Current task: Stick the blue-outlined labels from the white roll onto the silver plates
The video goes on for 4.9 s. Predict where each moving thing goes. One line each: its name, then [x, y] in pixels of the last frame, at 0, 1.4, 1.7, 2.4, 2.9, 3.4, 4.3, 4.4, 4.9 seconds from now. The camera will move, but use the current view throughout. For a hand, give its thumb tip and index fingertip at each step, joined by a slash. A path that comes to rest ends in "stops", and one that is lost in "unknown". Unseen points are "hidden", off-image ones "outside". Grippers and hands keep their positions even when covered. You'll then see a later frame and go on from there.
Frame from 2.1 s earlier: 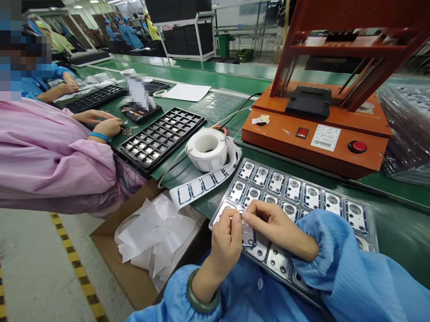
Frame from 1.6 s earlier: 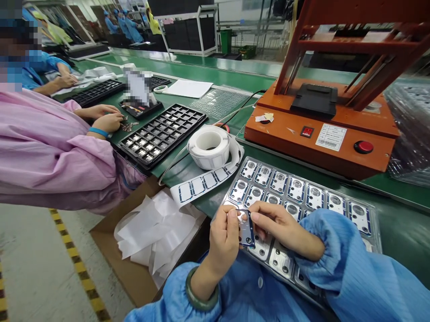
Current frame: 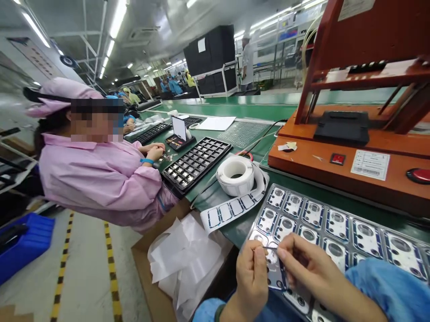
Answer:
silver plate with holes: [273, 267] [272, 263] [277, 264] [282, 258] [279, 251] [282, 264] outside outside outside
left hand: [257, 250]/[266, 259] [258, 248]/[274, 240] [260, 251]/[276, 239] [261, 244]/[282, 236] [286, 261]/[260, 228] [267, 243]/[274, 258] [296, 274]/[298, 261] [295, 275]/[298, 263] [254, 257]/[249, 239]
right hand: [276, 251]/[280, 263] [289, 238]/[276, 247] [283, 245]/[282, 258] [296, 227]/[289, 244] [288, 247]/[286, 247] [284, 253]/[291, 266] outside outside outside

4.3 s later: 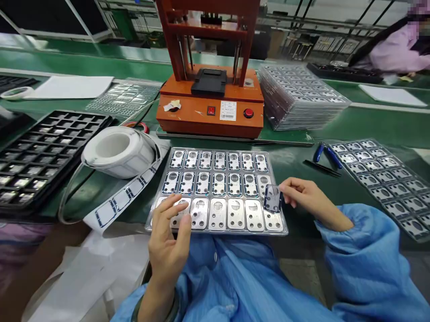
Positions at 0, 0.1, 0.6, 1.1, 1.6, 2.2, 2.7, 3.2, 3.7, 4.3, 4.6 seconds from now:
silver plate with holes: [272, 199] [269, 188] [264, 183] stops
white label roll with trailing strip: [118, 153] [118, 153] [118, 153] [118, 153] [117, 156] [125, 156] [128, 157] [124, 156] [119, 152] stops
blue-outlined label: [105, 214] [105, 214] [105, 214] [105, 214] [105, 214] [105, 214] [105, 214] [82, 235] [71, 246] [188, 203] [212, 200]
left hand: [187, 216]/[186, 206] [186, 217]/[186, 207] [151, 229]/[143, 217] [102, 241]/[71, 245] [98, 228]/[83, 227] [99, 229]/[85, 229] [88, 235]/[87, 237] [85, 239]/[86, 239] [56, 261]/[58, 258] [175, 212]/[174, 204] [202, 206]/[192, 196]
right hand: [276, 187]/[283, 196] [275, 180]/[281, 189] [269, 202]/[263, 189] [235, 188]/[225, 185] [148, 212]/[132, 213] [111, 228]/[106, 223] [103, 233]/[97, 221] [106, 226]/[98, 217] [100, 221]/[92, 217] [195, 207]/[200, 207] [227, 204]/[228, 209]

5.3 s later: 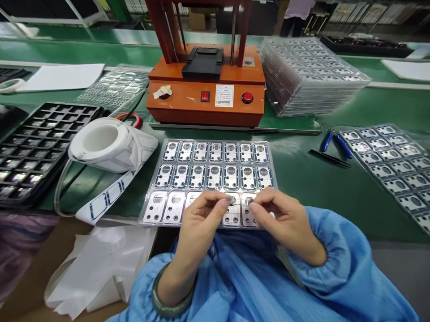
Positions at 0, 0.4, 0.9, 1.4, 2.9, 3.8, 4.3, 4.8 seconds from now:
blue-outlined label: [239, 202] [280, 207] [278, 205] [277, 203] [277, 205] [275, 206] [273, 208] [266, 210]
left hand: [226, 200]/[226, 199] [266, 212]/[269, 214] [267, 212]/[270, 215] [267, 211]/[271, 213] [269, 213]/[271, 216] [268, 213]/[270, 215] [261, 218]/[264, 213] [258, 218]/[264, 215]
right hand: [253, 206]/[256, 213] [285, 207]/[288, 218] [279, 212]/[284, 223] [278, 211]/[285, 223] [278, 212]/[284, 224] [280, 218]/[282, 223] [277, 221]/[280, 225] [273, 219]/[278, 222]

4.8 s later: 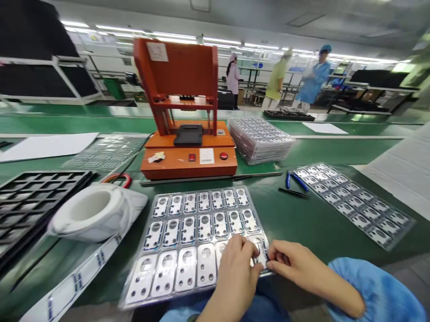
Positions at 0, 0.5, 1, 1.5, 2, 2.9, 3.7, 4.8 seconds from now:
silver plate with holes: [258, 252] [210, 240] [130, 267] [134, 269] [137, 268] [135, 279] [138, 286] [137, 292]
blue-outlined label: [259, 253] [209, 242] [130, 270] [135, 272] [138, 271] [136, 282] [138, 289] [138, 293]
left hand: [255, 266]/[259, 260] [207, 260]/[206, 255] [132, 286]/[127, 285] [134, 284]/[122, 287] [135, 281]/[132, 279] [118, 292]/[130, 281] [111, 299]/[134, 287] [112, 306]/[130, 290]
right hand: [269, 263]/[274, 265] [217, 248]/[222, 251] [144, 265]/[147, 267] [151, 263]/[150, 266] [153, 263]/[152, 268] [152, 273]/[157, 280] [153, 280]/[159, 284] [154, 287]/[154, 291]

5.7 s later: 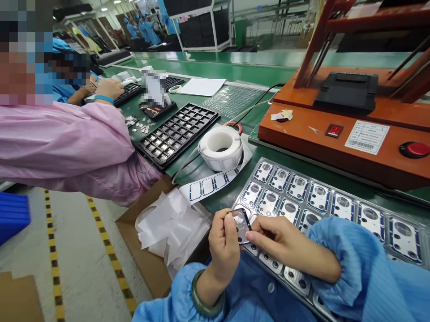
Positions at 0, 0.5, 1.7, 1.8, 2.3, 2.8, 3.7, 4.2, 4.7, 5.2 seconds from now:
silver plate with holes: [241, 226] [251, 234] [254, 237] [255, 236] [254, 235] [251, 233] [247, 231] [243, 222] [250, 222] outside
blue-outlined label: [243, 226] [251, 234] [255, 238] [256, 237] [255, 236] [252, 234] [247, 232] [244, 223] [250, 223] outside
left hand: [227, 217]/[234, 215] [241, 222]/[248, 222] [246, 222]/[252, 224] [246, 221]/[253, 224] [245, 220]/[252, 223] [243, 219]/[250, 222] [236, 216]/[242, 227] [229, 212]/[235, 219] [240, 213]/[244, 217] [252, 222]/[252, 217]
right hand: [245, 234]/[259, 245] [250, 218]/[257, 231] [251, 224]/[259, 233] [251, 219]/[259, 232] [253, 222]/[259, 231] [253, 220]/[256, 231] [252, 237]/[261, 239] [255, 246]/[263, 244] [250, 221]/[262, 226] outside/[421, 256]

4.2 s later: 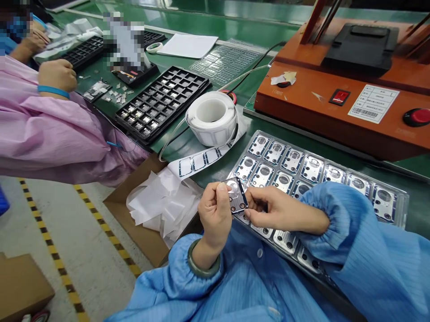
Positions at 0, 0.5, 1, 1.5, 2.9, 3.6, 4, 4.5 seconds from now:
silver plate with holes: [236, 195] [242, 195] [404, 248] [370, 280] hidden hidden hidden hidden
blue-outlined label: [236, 196] [243, 196] [404, 250] [370, 281] hidden hidden hidden hidden
left hand: [221, 185]/[227, 193] [233, 186]/[237, 190] [244, 195]/[245, 190] [247, 193]/[244, 188] [177, 179]/[164, 168] [166, 181]/[163, 172] [185, 177]/[176, 172] [187, 175]/[182, 170]
right hand: [247, 217]/[255, 215] [243, 193]/[255, 198] [419, 243]/[400, 217] [381, 277]/[376, 259] [209, 129]/[198, 111] [193, 174]/[188, 170] [193, 172]/[195, 177] [192, 178]/[197, 177]

